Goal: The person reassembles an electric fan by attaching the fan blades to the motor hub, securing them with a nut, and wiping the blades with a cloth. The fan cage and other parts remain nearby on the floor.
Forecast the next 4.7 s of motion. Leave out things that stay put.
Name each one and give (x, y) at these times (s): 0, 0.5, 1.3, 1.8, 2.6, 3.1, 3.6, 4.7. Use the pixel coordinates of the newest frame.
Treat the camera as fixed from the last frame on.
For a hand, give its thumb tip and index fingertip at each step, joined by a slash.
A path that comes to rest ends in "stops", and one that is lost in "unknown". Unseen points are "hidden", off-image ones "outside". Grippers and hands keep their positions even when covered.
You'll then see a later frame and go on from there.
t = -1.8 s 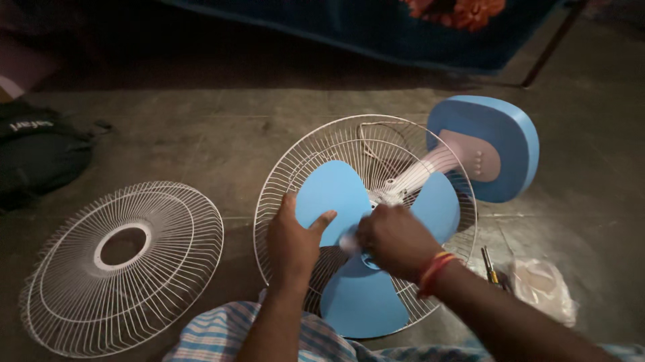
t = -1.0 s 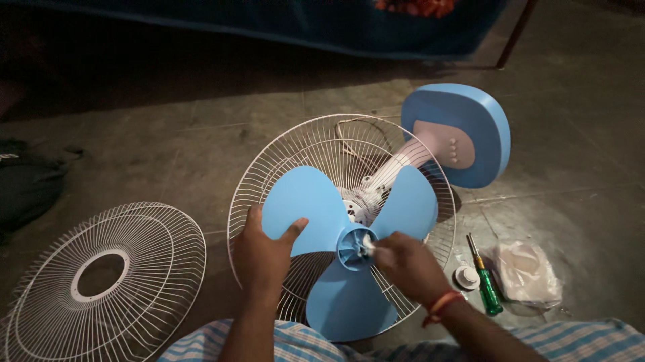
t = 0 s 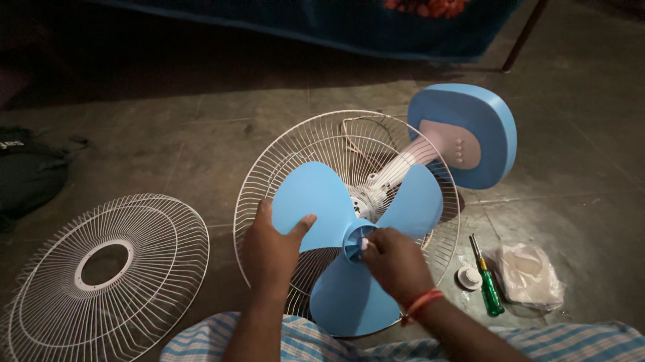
blue three-blade fan propeller: (361, 241) (359, 237) (360, 238) (356, 236) (358, 237) (355, 240) (356, 238) (385, 267)
small white wiping cloth: (366, 244) (365, 247) (380, 241) (374, 249) (366, 244) (367, 248) (371, 248) hidden
left hand: (314, 218)/(276, 207) (312, 215)/(276, 203) (311, 218)/(271, 205) (310, 217)/(269, 203) (309, 216)/(270, 200) (308, 218)/(268, 202) (307, 214)/(274, 205) (374, 350)/(378, 314)
right hand: (366, 248)/(369, 243) (368, 241)/(366, 240) (374, 241)/(373, 231) (362, 254)/(366, 244) (363, 246)/(371, 244) (363, 256)/(365, 248) (368, 250)/(371, 245) (402, 246)/(390, 245)

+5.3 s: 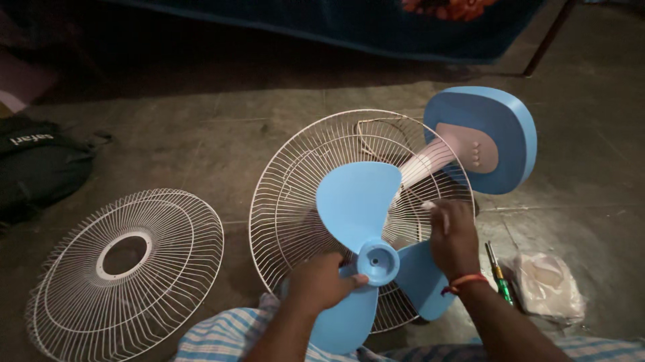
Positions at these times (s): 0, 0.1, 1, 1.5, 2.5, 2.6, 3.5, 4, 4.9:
blue three-blade fan propeller: (377, 261) (381, 276) (375, 254) (376, 242) (380, 243) (368, 221) (363, 218) stops
small white wiping cloth: (430, 207) (426, 218) (367, 266) (344, 257) (405, 244) (410, 219) (395, 232) (384, 261) (390, 190)
left hand: (368, 285)/(339, 268) (369, 293)/(343, 278) (349, 265)/(338, 261) (338, 267)/(343, 259) (341, 261)/(340, 262) (334, 244)/(334, 244) (340, 248)/(340, 248) (336, 241)/(334, 240) (335, 240)/(337, 238)
right hand: (432, 213)/(432, 206) (425, 222)/(423, 215) (374, 265)/(376, 263) (363, 270)/(357, 260) (410, 260)/(407, 248) (414, 245)/(414, 232) (405, 241)/(406, 234) (391, 273)/(392, 272) (393, 191)/(391, 182)

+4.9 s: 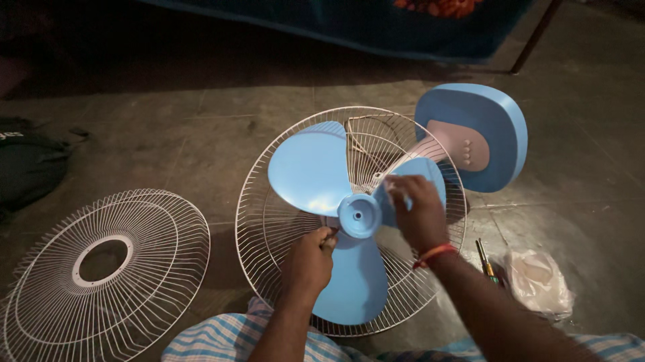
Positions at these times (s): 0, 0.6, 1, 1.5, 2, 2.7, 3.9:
blue three-blade fan propeller: (359, 215) (361, 214) (359, 222) (376, 217) (363, 213) (305, 176) (357, 217)
small white wiping cloth: (391, 187) (387, 208) (339, 193) (296, 180) (396, 184) (433, 234) (493, 271)
left hand: (335, 239)/(336, 237) (338, 243)/(338, 237) (344, 245)/(342, 247) (344, 248)/(340, 249) (336, 238)/(332, 243) (294, 212)/(282, 217) (337, 235)/(316, 238)
right hand: (394, 188)/(392, 178) (384, 211)/(384, 200) (349, 197)/(340, 188) (299, 182)/(294, 171) (397, 189)/(397, 178) (435, 234)/(443, 223) (532, 237)/(543, 237)

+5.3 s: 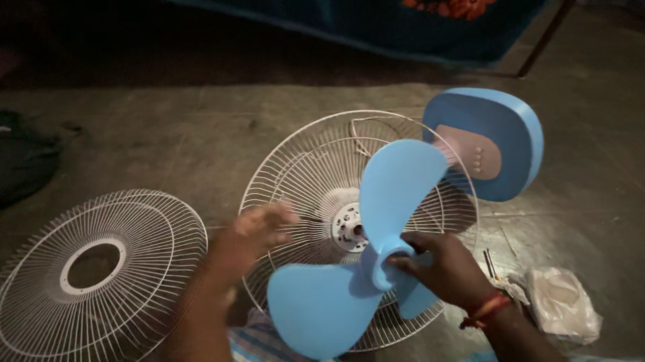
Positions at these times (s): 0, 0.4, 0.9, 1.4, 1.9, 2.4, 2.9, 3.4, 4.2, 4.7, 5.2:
blue three-blade fan propeller: (389, 263) (414, 262) (381, 238) (371, 237) (369, 237) (370, 236) (374, 239) (374, 247) (367, 242) (376, 239) (449, 235)
left hand: (295, 211)/(301, 208) (331, 235)/(356, 240) (291, 246)/(310, 244) (362, 254)/(356, 245) (364, 244)/(357, 243) (366, 244)/(356, 238) (370, 248)/(357, 237) (372, 256)/(360, 243) (363, 252)/(347, 240) (375, 245)/(361, 237) (370, 244)/(379, 226)
right hand: (393, 265)/(392, 247) (411, 258)/(401, 249) (380, 242)/(377, 249) (381, 241)/(372, 249) (378, 242)/(370, 252) (379, 239)/(370, 250) (383, 243)/(375, 252) (383, 251)/(380, 266) (375, 244)/(371, 253) (383, 243)/(376, 253) (463, 244)/(419, 245)

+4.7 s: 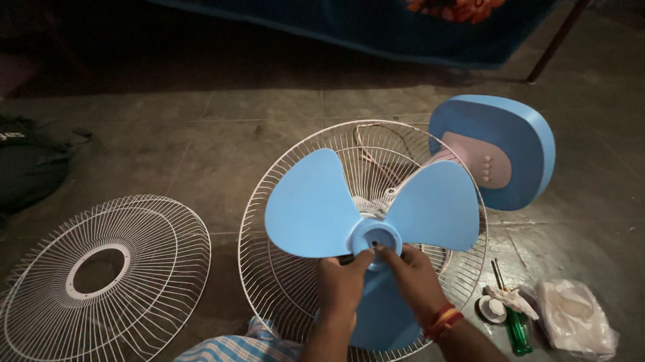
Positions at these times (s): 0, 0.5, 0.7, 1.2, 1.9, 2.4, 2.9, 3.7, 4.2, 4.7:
blue three-blade fan propeller: (375, 243) (448, 241) (459, 249) (468, 261) (405, 245) (381, 245) (378, 249) (374, 255) (374, 255) (368, 255)
left hand: (374, 250)/(360, 241) (367, 249)/(377, 231) (373, 254)/(382, 239) (402, 294)/(412, 281) (362, 252)/(366, 240) (375, 264)/(372, 247) (372, 264)/(353, 243) (368, 263)/(349, 250) (368, 260)/(355, 248) (363, 258)/(340, 248)
right hand: (382, 247)/(376, 257) (463, 251)/(418, 251) (461, 240)/(432, 254) (452, 254)/(421, 258) (410, 243)/(397, 260) (381, 255)/(375, 254) (382, 254)/(372, 260) (382, 259)/(371, 267) (380, 259)/(368, 271) (376, 258)/(372, 265)

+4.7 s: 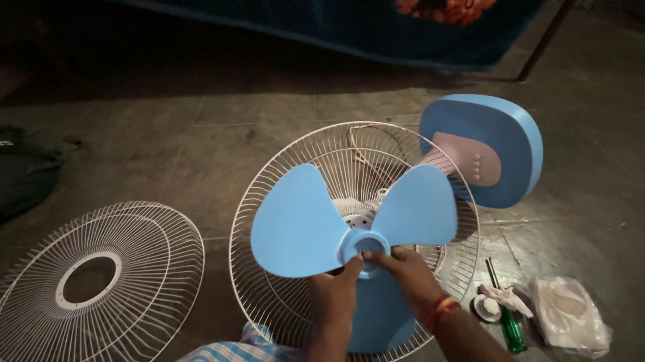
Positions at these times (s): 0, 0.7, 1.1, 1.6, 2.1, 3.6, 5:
blue three-blade fan propeller: (364, 253) (367, 247) (361, 247) (373, 245) (357, 248) (367, 253) (365, 251)
left hand: (359, 256)/(337, 247) (352, 258)/(309, 250) (254, 197)/(255, 202) (286, 223)/(275, 225) (251, 203)/(264, 220) (246, 205)/(264, 233) (256, 203)/(263, 236)
right hand: (372, 256)/(368, 263) (381, 263)/(394, 223) (357, 272)/(354, 221) (376, 249)/(371, 302) (364, 260)/(339, 247) (362, 271)/(362, 240) (353, 275)/(358, 225)

